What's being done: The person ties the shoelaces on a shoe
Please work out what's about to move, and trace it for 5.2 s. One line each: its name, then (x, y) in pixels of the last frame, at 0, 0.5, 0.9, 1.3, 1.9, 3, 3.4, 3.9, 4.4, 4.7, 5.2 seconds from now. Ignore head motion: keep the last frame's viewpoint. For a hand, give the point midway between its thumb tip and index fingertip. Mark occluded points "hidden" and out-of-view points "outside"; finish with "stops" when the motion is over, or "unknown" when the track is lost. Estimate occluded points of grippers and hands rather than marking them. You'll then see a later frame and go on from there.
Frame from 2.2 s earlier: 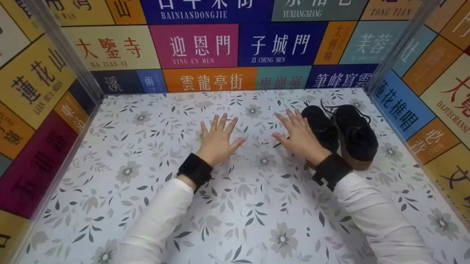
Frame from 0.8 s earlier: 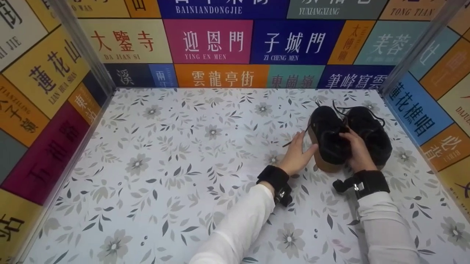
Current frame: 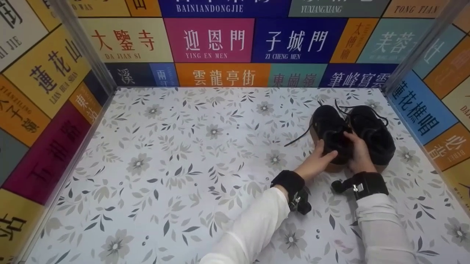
black lace-up shoe with brown sole: (330, 136) (326, 138) (318, 134) (316, 134) (294, 142) (262, 169) stops
left hand: (332, 142) (327, 144) (319, 141) (314, 142) (291, 152) (260, 181) (257, 181) (258, 182) (254, 170) (260, 165) (266, 161)
right hand: (346, 125) (342, 126) (337, 129) (334, 126) (315, 132) (282, 155) (278, 156) (278, 157) (281, 157) (284, 154) (279, 148)

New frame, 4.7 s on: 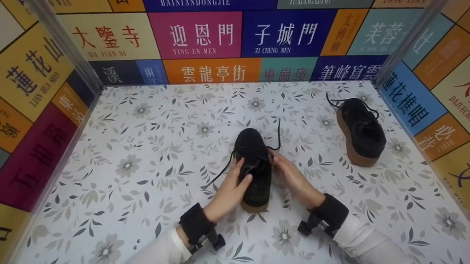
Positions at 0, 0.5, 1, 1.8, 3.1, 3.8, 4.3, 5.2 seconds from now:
left hand: (251, 163) (258, 158) (258, 144) (254, 127) (273, 120) (272, 122) (264, 128) (262, 126)
right hand: (276, 150) (270, 144) (270, 137) (266, 134) (263, 142) (260, 140) stops

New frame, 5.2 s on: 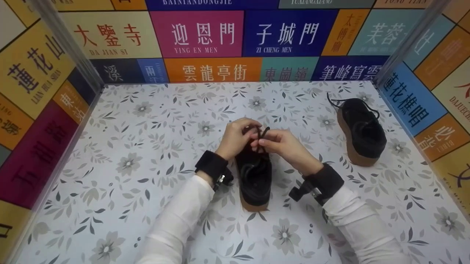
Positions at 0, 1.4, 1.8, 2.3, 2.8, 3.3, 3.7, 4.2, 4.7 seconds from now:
left hand: (263, 125) (235, 137) (235, 139) (229, 139) (233, 143) (231, 136) (240, 135) (253, 140) (259, 146)

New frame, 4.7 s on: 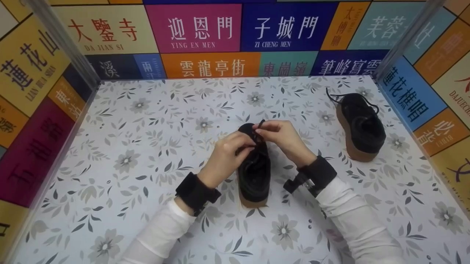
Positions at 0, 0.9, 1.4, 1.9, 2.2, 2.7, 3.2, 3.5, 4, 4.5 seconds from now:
left hand: (258, 142) (265, 159) (264, 151) (260, 149) (256, 142) (260, 148) (259, 147) (254, 143) (237, 139) (224, 141)

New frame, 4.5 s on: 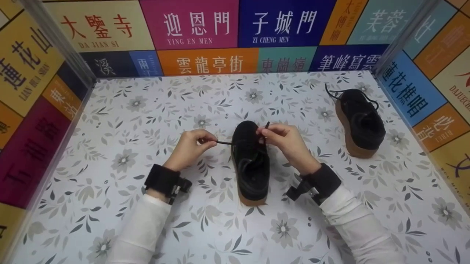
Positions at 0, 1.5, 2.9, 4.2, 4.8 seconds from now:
left hand: (222, 139) (190, 153) (193, 165) (238, 149) (241, 152)
right hand: (265, 128) (282, 141) (286, 146) (275, 139) (271, 134)

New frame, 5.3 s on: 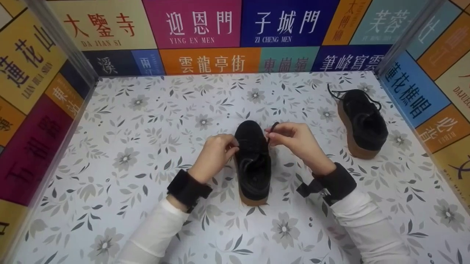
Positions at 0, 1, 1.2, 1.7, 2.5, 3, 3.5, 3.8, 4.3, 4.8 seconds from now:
left hand: (243, 144) (258, 137) (260, 136) (266, 137) (269, 135) (264, 132) stops
right hand: (273, 131) (266, 128) (264, 128) (262, 127) (262, 124) (261, 123) (264, 126) (267, 137) (263, 141) (261, 139)

